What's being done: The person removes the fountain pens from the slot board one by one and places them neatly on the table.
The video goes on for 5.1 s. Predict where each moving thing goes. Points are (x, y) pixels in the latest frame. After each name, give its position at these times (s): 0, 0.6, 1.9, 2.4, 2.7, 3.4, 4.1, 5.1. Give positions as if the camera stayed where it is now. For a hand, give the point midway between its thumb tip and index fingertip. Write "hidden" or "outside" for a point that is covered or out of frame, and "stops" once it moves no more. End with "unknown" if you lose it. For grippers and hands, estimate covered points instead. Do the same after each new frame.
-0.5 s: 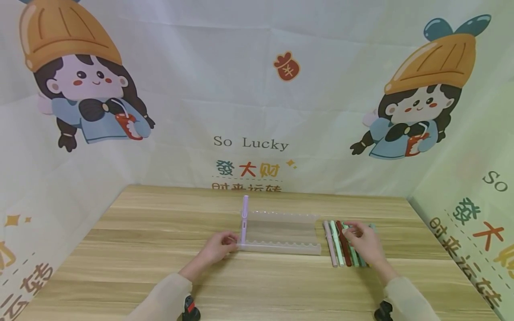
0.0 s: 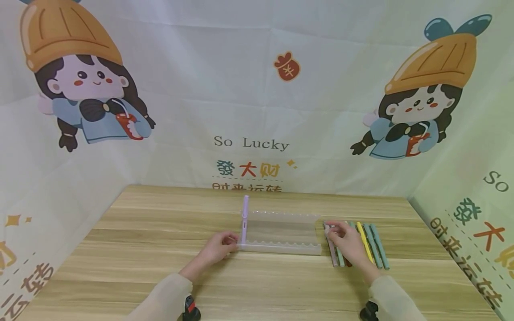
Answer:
purple fountain pen: (245, 220) (245, 220) (245, 220) (245, 220) (245, 220) (245, 220) (247, 218) (274, 217)
right hand: (316, 223) (298, 220) (265, 213) (252, 209) (246, 210) (241, 210) (242, 208) (267, 205)

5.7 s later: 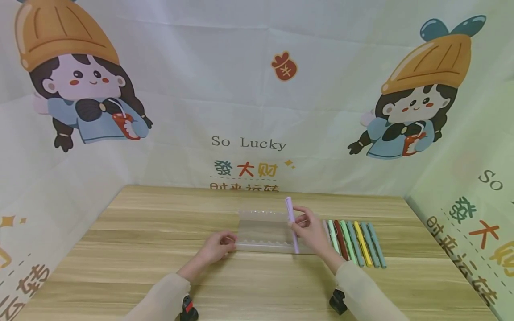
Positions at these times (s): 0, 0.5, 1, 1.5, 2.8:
purple fountain pen: (292, 225) (311, 230) (331, 233) (351, 235) hidden
right hand: (283, 212) (299, 217) (318, 219) (337, 221) unknown

